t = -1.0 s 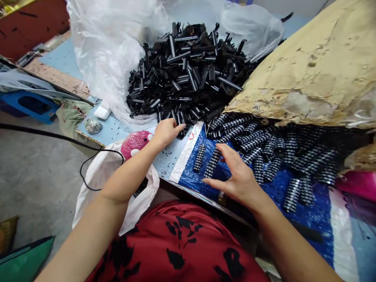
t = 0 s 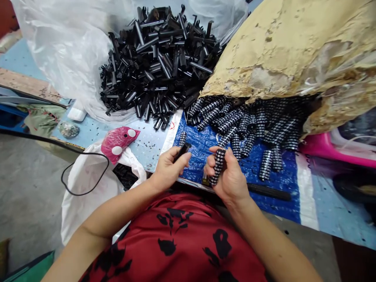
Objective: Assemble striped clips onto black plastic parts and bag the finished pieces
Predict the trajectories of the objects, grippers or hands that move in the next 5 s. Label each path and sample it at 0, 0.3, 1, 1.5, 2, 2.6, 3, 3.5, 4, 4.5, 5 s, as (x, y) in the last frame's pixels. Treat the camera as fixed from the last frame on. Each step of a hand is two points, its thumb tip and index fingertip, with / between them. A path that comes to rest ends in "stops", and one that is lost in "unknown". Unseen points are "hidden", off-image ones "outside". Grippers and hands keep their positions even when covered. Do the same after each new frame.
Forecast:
small mallet with yellow tip: (247, 187) (247, 187) (247, 187) (247, 187) (215, 165) (193, 177) (225, 180) (231, 183) stops
black plastic part: (182, 153) (194, 159) (188, 167) (173, 157) (166, 159) (168, 153) (117, 188) hidden hidden hidden hidden
striped clip: (218, 166) (205, 157) (193, 168) (175, 158) (168, 160) (170, 154) (119, 189) hidden hidden hidden hidden
black plastic part: hidden hidden hidden hidden hidden hidden hidden (152, 123) (130, 120) (184, 138) (191, 150)
striped clip: (182, 140) (182, 140) (182, 140) (182, 140) (182, 140) (182, 140) (182, 140) (189, 149) (210, 161) (215, 159) (199, 153)
left hand: (193, 155)/(188, 159) (209, 168)/(205, 162) (195, 160)/(195, 161) (177, 163)/(173, 159) (173, 164)/(164, 162) (173, 159)/(165, 155) (129, 195)/(126, 183) (156, 123)/(153, 126) (132, 123)/(130, 118) (191, 137)/(191, 139) (207, 155)/(197, 158)
right hand: (229, 147)/(211, 150) (214, 152)/(203, 142) (186, 185)/(204, 160) (210, 186)/(217, 163) (208, 166)/(204, 160) (184, 177)/(184, 175) (209, 176)/(212, 164) (183, 165)/(191, 131) (212, 141)/(200, 144) (224, 138)/(210, 143) (192, 175)/(213, 137)

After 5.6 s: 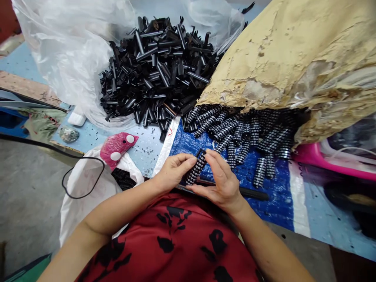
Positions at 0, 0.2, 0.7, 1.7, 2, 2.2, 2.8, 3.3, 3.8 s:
small mallet with yellow tip: (226, 188) (226, 188) (231, 177) (229, 187) stops
black plastic part: (192, 167) (191, 168) (182, 153) (122, 183) hidden hidden hidden hidden hidden
striped clip: (196, 168) (195, 168) (183, 156) (123, 185) hidden hidden hidden hidden hidden
black plastic part: hidden hidden hidden hidden hidden (158, 120) (170, 143) (202, 159) (199, 159)
striped clip: (231, 155) (231, 155) (231, 155) (231, 155) (230, 154) (253, 160) (221, 173) (218, 172) (207, 170)
left hand: (198, 160)/(198, 163) (197, 162)/(195, 164) (185, 161)/(179, 157) (134, 174)/(133, 169) (152, 129)/(155, 128) (156, 127)/(159, 129) (174, 149)/(167, 155) (217, 169)/(209, 161) (205, 156)/(203, 168)
right hand: (190, 184)/(209, 157) (188, 186)/(209, 154) (228, 180)/(224, 171) (227, 181)/(231, 175) (227, 163)/(235, 155) (248, 164)/(256, 157) (231, 154)/(216, 160) (232, 155)/(214, 156) (197, 187)/(222, 159)

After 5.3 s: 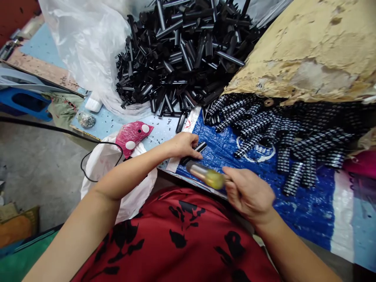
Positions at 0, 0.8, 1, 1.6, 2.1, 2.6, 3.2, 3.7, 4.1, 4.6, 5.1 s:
small mallet with yellow tip: (238, 188) (259, 189) (259, 189) (259, 189) (259, 189) (259, 189) (259, 189) (259, 189) (259, 189) (253, 188) (246, 178)
black plastic part: hidden (174, 117) (178, 117) (195, 143) (200, 160) (212, 161) (214, 168) (212, 170) (210, 169) (198, 150) (194, 148)
striped clip: (247, 146) (245, 147) (263, 155) (244, 163) (241, 167) (225, 162) (220, 171) (217, 172) (214, 171) (199, 153) (195, 151)
left hand: (201, 159)/(193, 149) (182, 120)/(175, 124) (173, 123)/(175, 125) (194, 146)/(195, 143) (214, 140)/(207, 147) (231, 174)/(217, 173) (228, 157)/(221, 161) (224, 161)/(218, 161) (225, 164)/(218, 160) (202, 155)/(201, 149) (202, 160)/(193, 152)
right hand: (223, 179)/(218, 169) (240, 143)/(260, 137) (245, 153)/(262, 141) (250, 147)/(232, 152) (259, 149)/(236, 152) (210, 184)/(247, 149) (208, 183)/(242, 161) (207, 188)/(233, 160) (203, 183)/(231, 158) (245, 185)/(247, 180) (232, 174)/(227, 165)

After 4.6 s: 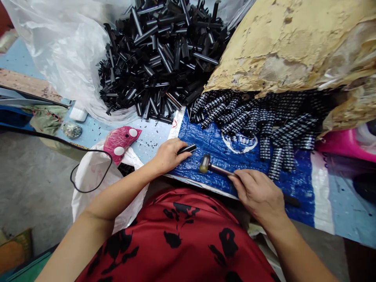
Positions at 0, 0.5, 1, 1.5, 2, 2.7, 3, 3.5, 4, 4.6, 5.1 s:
small mallet with yellow tip: (240, 179) (230, 170) (228, 179) (225, 176) (225, 176) (225, 176) (225, 176) (225, 176) (221, 177) (226, 167) (226, 173)
black plastic part: (186, 149) (182, 148) (144, 169) hidden hidden hidden hidden hidden hidden hidden hidden
striped clip: (187, 151) (183, 150) (145, 171) hidden hidden hidden hidden hidden hidden hidden hidden
black plastic part: hidden hidden hidden (158, 119) (165, 136) (209, 153) (205, 155) (207, 162) (186, 145) (178, 146) (143, 169)
striped clip: (276, 163) (276, 163) (276, 163) (286, 161) (297, 171) (243, 161) (220, 152) (213, 164) (188, 146) (179, 148) (143, 171)
left hand: (190, 153)/(189, 148) (191, 158)/(182, 151) (151, 176)/(149, 170) (162, 123)/(160, 127) (174, 127)/(172, 131) (229, 162)/(217, 159) (225, 164)/(214, 163) (219, 152)/(217, 155) (195, 150)/(192, 146) (186, 156)/(177, 150) (148, 171)/(146, 163)
right hand: (233, 177)/(234, 172) (217, 168)/(211, 160) (221, 179)/(220, 173) (268, 171)/(277, 166) (305, 177)/(294, 161) (257, 146)/(236, 146) (208, 178)/(241, 135) (203, 179)/(232, 155) (212, 176)/(216, 164) (212, 166)/(206, 157) (220, 175)/(220, 170)

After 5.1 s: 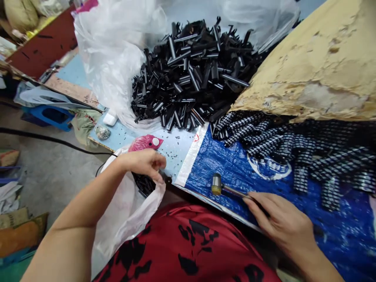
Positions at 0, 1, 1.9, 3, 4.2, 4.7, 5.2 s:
small mallet with yellow tip: (253, 200) (246, 196) (250, 196) stops
black plastic part: hidden hidden hidden (168, 125) (210, 157) (201, 152) (224, 163)
striped clip: hidden hidden hidden (231, 166) (250, 186) (246, 187) (234, 170)
left hand: (169, 181)/(168, 172) (162, 165)/(165, 161) unknown
right hand: (246, 200)/(246, 195) (248, 203)/(243, 191) (243, 192)/(246, 187) (231, 156)/(225, 153) (256, 163)/(239, 167) (254, 163)/(238, 166) (241, 180)/(251, 149)

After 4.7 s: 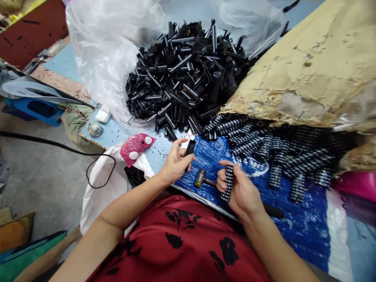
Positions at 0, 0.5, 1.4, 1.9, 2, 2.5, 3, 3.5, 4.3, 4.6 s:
small mallet with yellow tip: (234, 193) (234, 193) (234, 193) (239, 179) (228, 177) (211, 191) (227, 190) stops
black plastic part: (189, 151) (209, 161) (210, 173) (193, 160) (192, 160) (193, 156) hidden hidden hidden hidden
striped clip: (227, 183) (217, 167) (215, 174) (194, 162) (193, 162) (194, 158) hidden hidden hidden hidden
black plastic part: hidden hidden hidden hidden hidden hidden (173, 133) (172, 130) (214, 163) (206, 165)
striped clip: (298, 188) (298, 188) (298, 188) (298, 188) (298, 188) (298, 188) (298, 188) (317, 191) (247, 180) (216, 164)
left hand: (195, 156)/(190, 147) (229, 174)/(219, 171) (220, 169)/(216, 169) (195, 168)/(191, 161) (196, 167)/(191, 161) (190, 166)/(188, 161) (169, 141)/(174, 140) (182, 132)/(175, 130) (232, 170)/(222, 170) (224, 177)/(215, 174)
right hand: (234, 161)/(221, 163) (222, 176)/(232, 149) (202, 193)/(231, 164) (236, 181)/(232, 176) (226, 175)/(224, 172) (207, 190)/(204, 186) (233, 187)/(234, 180) (303, 192)/(315, 185) (255, 162)/(236, 161) (216, 173)/(226, 150)

